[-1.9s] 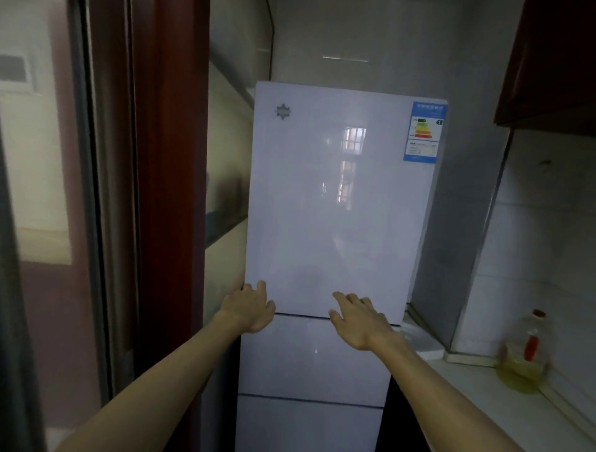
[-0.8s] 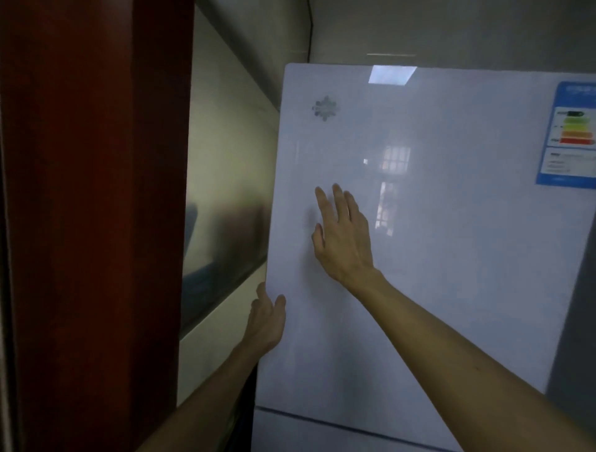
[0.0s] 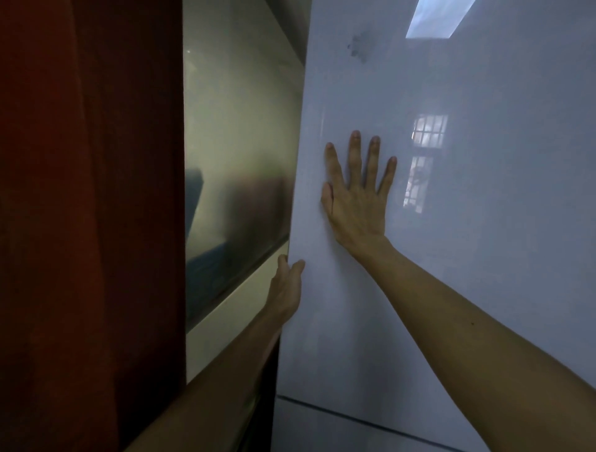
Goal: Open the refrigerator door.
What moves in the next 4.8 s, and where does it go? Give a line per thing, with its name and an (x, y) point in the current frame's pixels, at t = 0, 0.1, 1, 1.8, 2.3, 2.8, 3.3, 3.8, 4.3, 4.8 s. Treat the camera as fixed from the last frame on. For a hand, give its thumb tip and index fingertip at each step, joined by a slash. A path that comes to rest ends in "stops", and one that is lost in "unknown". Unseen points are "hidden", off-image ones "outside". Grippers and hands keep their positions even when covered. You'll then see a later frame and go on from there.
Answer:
white upper refrigerator door: (456, 214) (456, 214) (464, 221) (555, 247) outside hidden hidden hidden hidden hidden
left hand: (300, 258)/(299, 257) (301, 260)/(299, 258) (295, 273)/(294, 271) (299, 359)/(298, 367) outside unknown
right hand: (330, 181)/(338, 143) (330, 181)/(338, 143) (329, 182)/(339, 141) (358, 198)/(387, 124) (488, 230)/(576, 78) unknown

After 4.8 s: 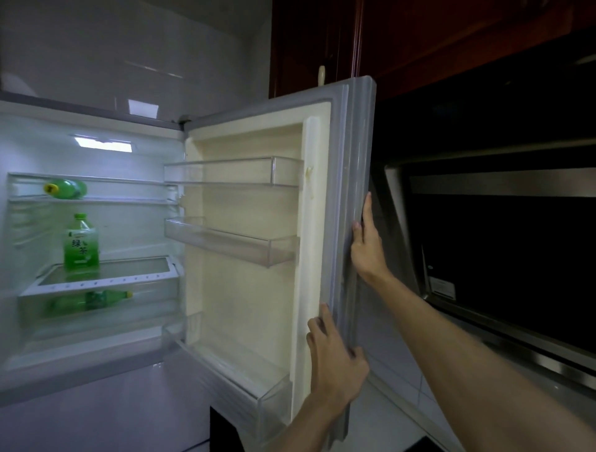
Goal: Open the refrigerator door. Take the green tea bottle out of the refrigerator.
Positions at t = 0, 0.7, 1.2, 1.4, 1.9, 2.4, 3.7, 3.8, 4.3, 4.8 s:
left hand: (355, 343)/(322, 299) (367, 339)/(336, 295) (361, 330)/(335, 293) (329, 314)/(312, 286) (167, 320)/(159, 316) outside (57, 301)/(48, 299) (54, 299)/(44, 295) (55, 274)/(45, 269) (69, 262)/(63, 260)
right hand: (357, 224)/(370, 194) (364, 222)/(375, 194) (370, 229)/(381, 200) (345, 254)/(343, 228) (240, 303)/(239, 290) (96, 330)/(110, 303) (119, 292)/(123, 279) (118, 290)/(123, 277) (106, 264)/(112, 253) (86, 238)/(101, 225)

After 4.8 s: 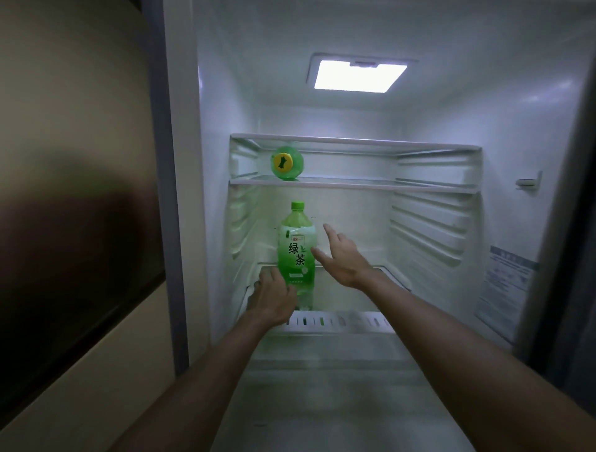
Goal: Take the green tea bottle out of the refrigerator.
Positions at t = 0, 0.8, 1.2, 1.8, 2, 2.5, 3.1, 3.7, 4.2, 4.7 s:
large green tea bottle: (297, 250) (298, 246) (299, 242) (311, 259) (319, 264) (355, 327) outside hidden hidden hidden
green bottle cap: (298, 206) (301, 204) (303, 192) (318, 197) (326, 197) (367, 226) (552, 387) hidden hidden hidden
left hand: (289, 284)/(278, 275) (288, 266)/(286, 263) (278, 254)/(298, 262) (283, 271)/(304, 282) (291, 281)/(316, 291) (307, 355)/(354, 382) outside unknown
right hand: (312, 246)/(326, 223) (284, 239)/(298, 214) (283, 229)/(299, 204) (297, 243)/(316, 212) (305, 249)/(325, 211) (326, 307)/(348, 237) unknown

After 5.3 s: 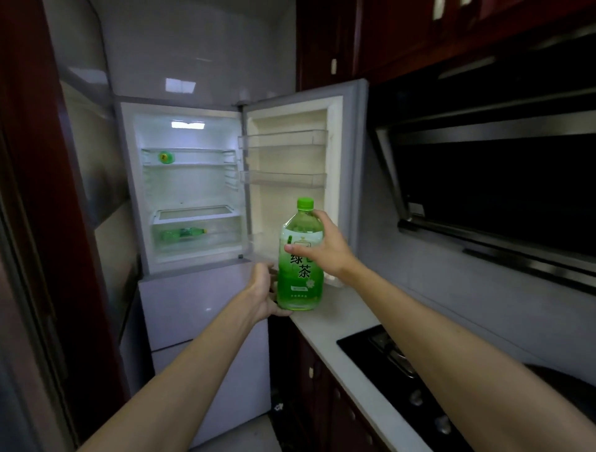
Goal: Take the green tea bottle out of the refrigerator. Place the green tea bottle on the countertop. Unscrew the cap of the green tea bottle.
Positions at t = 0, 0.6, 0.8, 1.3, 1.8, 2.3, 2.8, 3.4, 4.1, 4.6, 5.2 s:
large green tea bottle: (302, 259) (461, 319) (556, 357) outside outside outside outside outside outside outside outside
green bottle cap: (305, 203) (474, 251) (580, 278) outside outside outside outside outside outside outside outside
left hand: (276, 269)/(290, 278) (420, 322)/(440, 341) (495, 349)/(520, 372) outside outside outside outside outside outside outside outside
right hand: (283, 249)/(302, 215) (442, 310)/(468, 269) (530, 343)/(570, 296) outside outside outside outside outside outside outside outside

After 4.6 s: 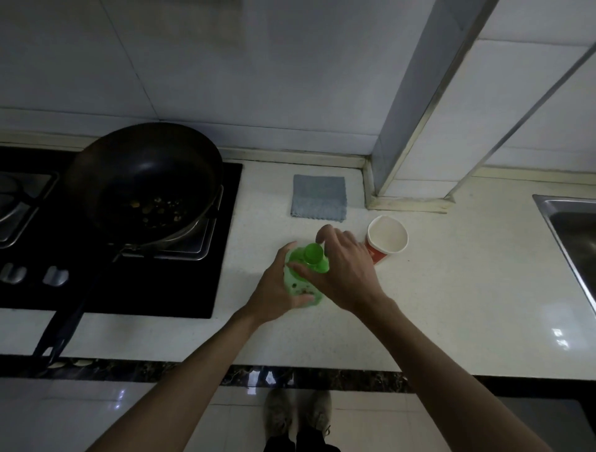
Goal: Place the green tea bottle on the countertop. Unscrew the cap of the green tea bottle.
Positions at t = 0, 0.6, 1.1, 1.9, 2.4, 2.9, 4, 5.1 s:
green bottle cap: (314, 253) (314, 255) (317, 257) (315, 257) (314, 258) (313, 259) (320, 255) (376, 319)
right hand: (290, 265)/(313, 240) (295, 247)/(318, 261) (307, 269)/(298, 242) (295, 261)/(304, 233) (291, 272)/(293, 226) (298, 280)/(286, 226) (317, 261)/(310, 243) (369, 325)/(372, 314)

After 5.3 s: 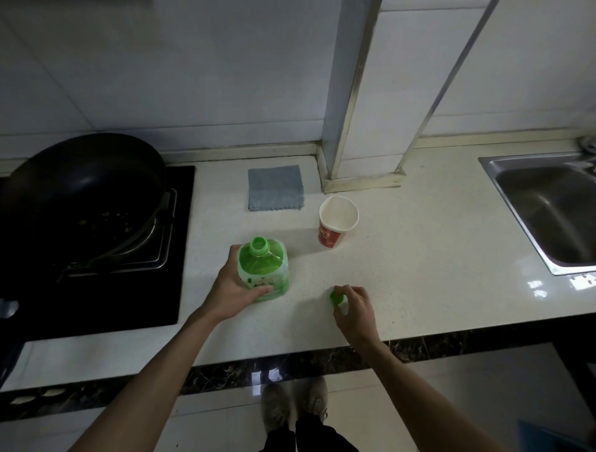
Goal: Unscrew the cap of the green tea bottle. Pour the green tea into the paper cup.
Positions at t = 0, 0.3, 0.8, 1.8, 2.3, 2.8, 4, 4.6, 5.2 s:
large green tea bottle: (264, 269) (263, 268) (262, 270) (278, 218) (282, 217) (284, 216) (277, 211) (279, 209) (274, 209)
left hand: (272, 288)/(254, 250) (273, 288)/(255, 250) (276, 291)/(256, 248) (276, 256)/(264, 209) (269, 248)/(256, 200) (271, 242)/(259, 199) (267, 230)/(259, 184) (267, 225)/(264, 181) (259, 226)/(257, 180)
right hand: (334, 309)/(335, 291) (304, 305)/(317, 274) (260, 284)/(278, 240) (292, 231)/(309, 200) (278, 220)/(300, 204) (285, 218)/(300, 203) (285, 212)/(300, 202) (288, 211)/(298, 200) (282, 211)/(293, 201)

